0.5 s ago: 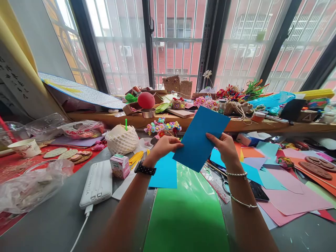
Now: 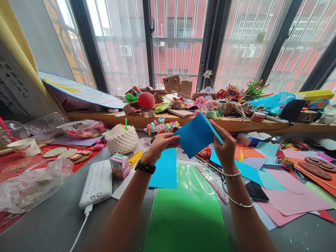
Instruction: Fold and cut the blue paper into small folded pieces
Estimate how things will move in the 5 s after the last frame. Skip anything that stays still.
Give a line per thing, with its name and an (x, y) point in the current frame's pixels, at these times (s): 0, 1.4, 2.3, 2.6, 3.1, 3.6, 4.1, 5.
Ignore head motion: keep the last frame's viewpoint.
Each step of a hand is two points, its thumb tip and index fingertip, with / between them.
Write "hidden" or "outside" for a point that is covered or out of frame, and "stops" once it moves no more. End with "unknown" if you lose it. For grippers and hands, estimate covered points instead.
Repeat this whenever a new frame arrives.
folded blue paper: (197, 135) (199, 150) (200, 149) stops
left hand: (182, 138)/(180, 139) (190, 141)/(185, 145) (189, 141)/(186, 142) (190, 141)/(186, 141) (190, 140)/(186, 141) (190, 141)/(186, 142) (190, 140)/(186, 142) (190, 145)/(186, 146)
right hand: (213, 135)/(208, 125) (205, 137)/(201, 136) stops

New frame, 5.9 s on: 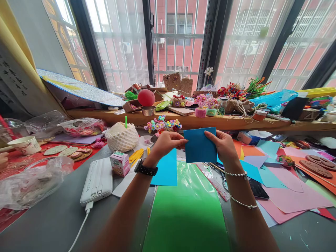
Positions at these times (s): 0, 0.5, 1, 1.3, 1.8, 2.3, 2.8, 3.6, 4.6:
folded blue paper: (201, 145) (197, 145) (194, 141) (184, 143) (180, 171) (184, 183) (181, 197) (181, 198) (183, 204)
left hand: (192, 142)/(187, 144) (187, 141)/(183, 142) (185, 138)/(181, 139) (174, 140)/(171, 141) (170, 165)/(166, 168) (174, 177)/(169, 181) (175, 187)/(170, 190) (172, 190)/(169, 180) (182, 206)/(189, 191)
right hand: (206, 133)/(204, 133) (206, 133)/(207, 136) (202, 133)/(203, 139) (193, 137)/(196, 143) (186, 172)/(192, 177) (197, 184)/(201, 187) (183, 204)/(176, 192) (181, 214)/(175, 185) (180, 212)/(175, 186)

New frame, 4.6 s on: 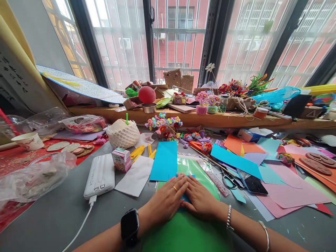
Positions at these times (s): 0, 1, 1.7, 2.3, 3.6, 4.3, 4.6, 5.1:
clear pink patterned ruler: (214, 178) (214, 178) (214, 178) (214, 176) (214, 179) (214, 181) (215, 184) (217, 189)
right hand: (180, 205)/(176, 181) (199, 215)/(192, 184) (214, 229)/(200, 203) (203, 164)/(199, 166) (200, 175)/(199, 179) (200, 180)/(200, 184) (202, 188)/(201, 189) (207, 197)/(203, 197)

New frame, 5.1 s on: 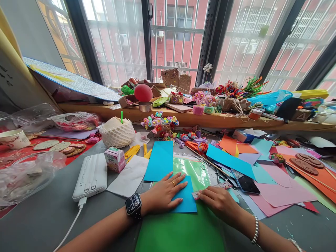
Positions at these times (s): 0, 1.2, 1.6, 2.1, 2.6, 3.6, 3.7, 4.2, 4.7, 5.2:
folded blue paper: (182, 195) (182, 195) (182, 196) (183, 196) (183, 191) (184, 182) (184, 183) (184, 189) (184, 192) (183, 199)
clear pink patterned ruler: (212, 190) (217, 197) (212, 181) (211, 184) (218, 202) (227, 192) (229, 193) (203, 184) (203, 184) (200, 185)
right hand: (202, 198)/(199, 198) (208, 203)/(203, 206) (198, 176)/(199, 182) (197, 186)/(197, 188) (210, 214)/(203, 214) (211, 181)/(211, 186) (210, 177)/(210, 180) (188, 169)/(188, 169) stops

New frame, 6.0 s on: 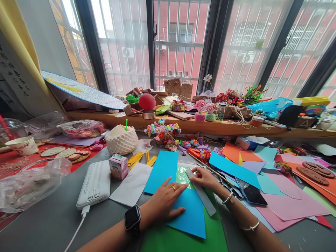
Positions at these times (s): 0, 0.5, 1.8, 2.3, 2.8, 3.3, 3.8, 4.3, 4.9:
folded blue paper: (188, 211) (184, 211) (180, 214) (181, 216) (182, 213) (183, 198) (182, 206) hidden hidden
clear pink patterned ruler: (201, 192) (203, 178) (199, 202) (205, 212) (218, 196) (210, 186) (209, 201) (209, 201) (211, 196)
left hand: (184, 211)/(189, 186) (181, 206)/(183, 181) (181, 215)/(187, 187) (181, 215)/(187, 187) (175, 236)/(188, 191) (178, 222)/(188, 210) (178, 220)/(185, 210) unknown
right hand: (191, 178)/(190, 175) (194, 173)/(191, 174) (200, 203)/(198, 206) (207, 213)/(203, 212) (207, 184)/(202, 181) (202, 178)/(199, 178) (200, 190)/(195, 191) (199, 191)/(198, 189) (199, 182)/(197, 181)

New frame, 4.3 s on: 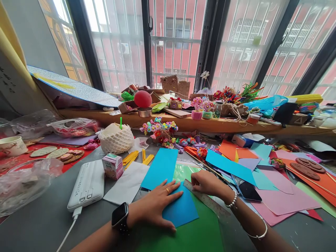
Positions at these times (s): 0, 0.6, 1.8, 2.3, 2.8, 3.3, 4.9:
clear pink patterned ruler: (205, 198) (207, 193) (205, 189) (195, 192) (191, 200) (189, 213) (208, 190)
right hand: (195, 188)/(194, 187) (195, 180)/(194, 179) (195, 178)/(195, 180) (191, 187)/(192, 192) (186, 200)/(194, 199) (196, 214)/(197, 222) (203, 184)/(197, 170)

